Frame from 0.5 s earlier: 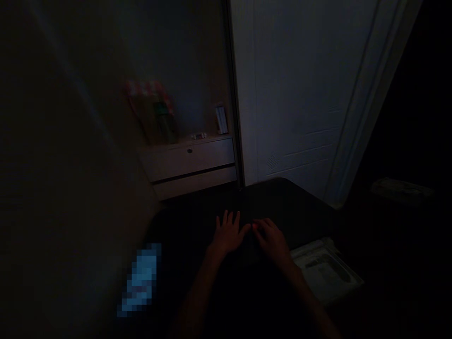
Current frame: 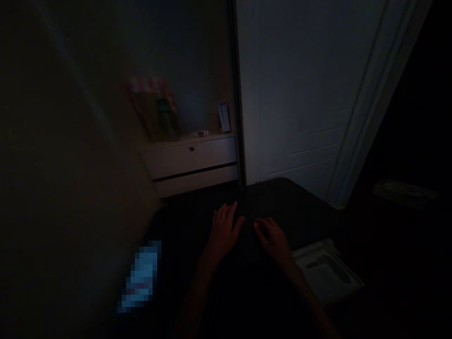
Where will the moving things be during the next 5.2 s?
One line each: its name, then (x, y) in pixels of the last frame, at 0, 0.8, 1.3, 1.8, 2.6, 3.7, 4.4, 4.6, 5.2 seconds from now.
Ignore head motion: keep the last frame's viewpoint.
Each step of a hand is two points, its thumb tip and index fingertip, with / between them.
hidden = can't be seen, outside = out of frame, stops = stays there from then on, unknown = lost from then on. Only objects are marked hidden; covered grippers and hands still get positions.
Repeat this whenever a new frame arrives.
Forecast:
small red-orange clay piece: (256, 225) (218, 253) (218, 256) (216, 259) (213, 257) (217, 260) (222, 260) stops
left hand: (240, 220)/(235, 207) (215, 257)/(215, 246) (218, 260)/(219, 252) (218, 261)/(220, 255) (215, 258)/(219, 257) (217, 260)/(221, 257) (223, 266)/(227, 260) stops
right hand: (256, 225)/(252, 221) (218, 255)/(216, 248) (222, 258)/(215, 253) (223, 263)/(211, 252) (219, 268)/(209, 253) (220, 267)/(215, 259) (223, 262)/(221, 257) stops

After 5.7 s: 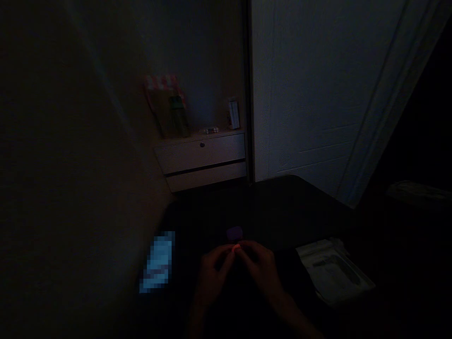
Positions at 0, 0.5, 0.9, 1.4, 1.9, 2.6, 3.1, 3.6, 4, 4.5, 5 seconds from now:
right hand: (238, 249)/(235, 244) (236, 254)/(230, 247) (237, 253)/(230, 248) (235, 257)/(228, 246) (235, 258)/(227, 244) (236, 251)/(231, 245) (238, 248)/(234, 244) stops

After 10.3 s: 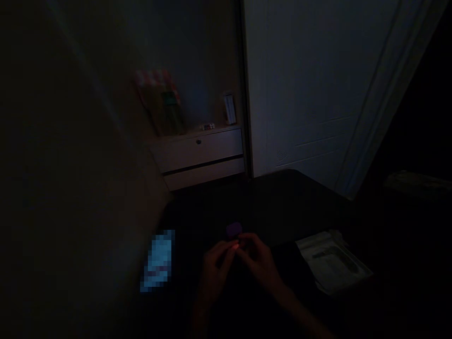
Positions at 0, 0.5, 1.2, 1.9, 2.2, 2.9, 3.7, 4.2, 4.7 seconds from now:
small red-orange clay piece: (235, 246) (230, 239) (232, 240) (229, 239) (230, 241) (229, 242) (228, 243) (225, 241) (228, 246)
left hand: (235, 248)/(240, 244) (229, 242)/(228, 235) (231, 242)/(233, 236) (231, 244)/(229, 235) (231, 246)/(229, 236) (229, 245)/(230, 237) (230, 247)/(228, 236) (221, 239)/(224, 234) (224, 240)/(227, 236)
right hand: (237, 248)/(238, 239) (235, 254)/(229, 240) (236, 254)/(229, 243) (237, 252)/(231, 241) (235, 254)/(230, 241) (232, 258)/(226, 244) stops

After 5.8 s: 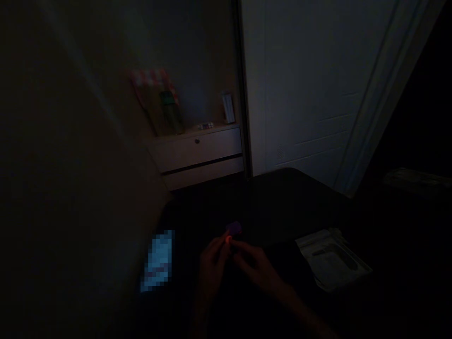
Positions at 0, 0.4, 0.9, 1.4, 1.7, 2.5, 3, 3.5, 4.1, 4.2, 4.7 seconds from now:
small red-orange clay piece: (229, 240) (226, 240) (226, 242) (227, 243) (226, 240) (228, 241) (228, 241) (236, 239) (232, 228) stops
left hand: (230, 243)/(232, 234) (225, 240)/(229, 236) (222, 239)/(226, 234) (223, 239)/(228, 237) (223, 239)/(227, 233) (228, 244)/(229, 235) (227, 242)/(227, 235) (230, 246)/(227, 232) (234, 238)/(227, 221) stops
right hand: (234, 256)/(227, 242) (233, 259)/(225, 242) (232, 259)/(224, 243) (233, 258)/(224, 243) (233, 259)/(225, 242) (234, 258)/(226, 243) (239, 244)/(234, 234) (235, 241)/(232, 232) (231, 232)/(228, 222) stops

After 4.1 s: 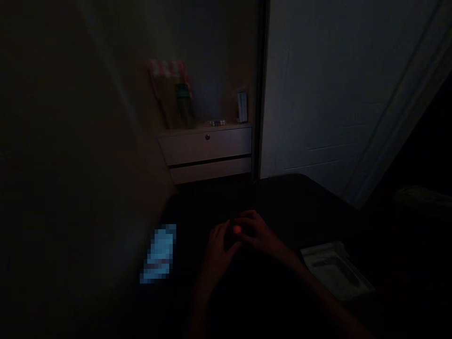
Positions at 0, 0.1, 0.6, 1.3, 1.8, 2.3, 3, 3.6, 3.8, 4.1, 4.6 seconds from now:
small red-orange clay piece: (237, 230) (237, 229) (238, 229) (237, 229) (237, 244) (238, 248) (234, 241) (236, 242) stops
left hand: (239, 240)/(232, 221) (238, 240)/(233, 222) (238, 239)/(233, 221) (233, 237)/(230, 224) (228, 242)/(228, 234) (236, 249)/(239, 246) (231, 245)/(234, 241) (234, 246)/(237, 242) stops
right hand: (236, 233)/(234, 222) (236, 233)/(234, 223) (238, 231)/(235, 223) (239, 231)/(238, 222) (241, 236)/(235, 248) (241, 244)/(236, 253) (238, 248)/(232, 240) (242, 248)/(233, 236) stops

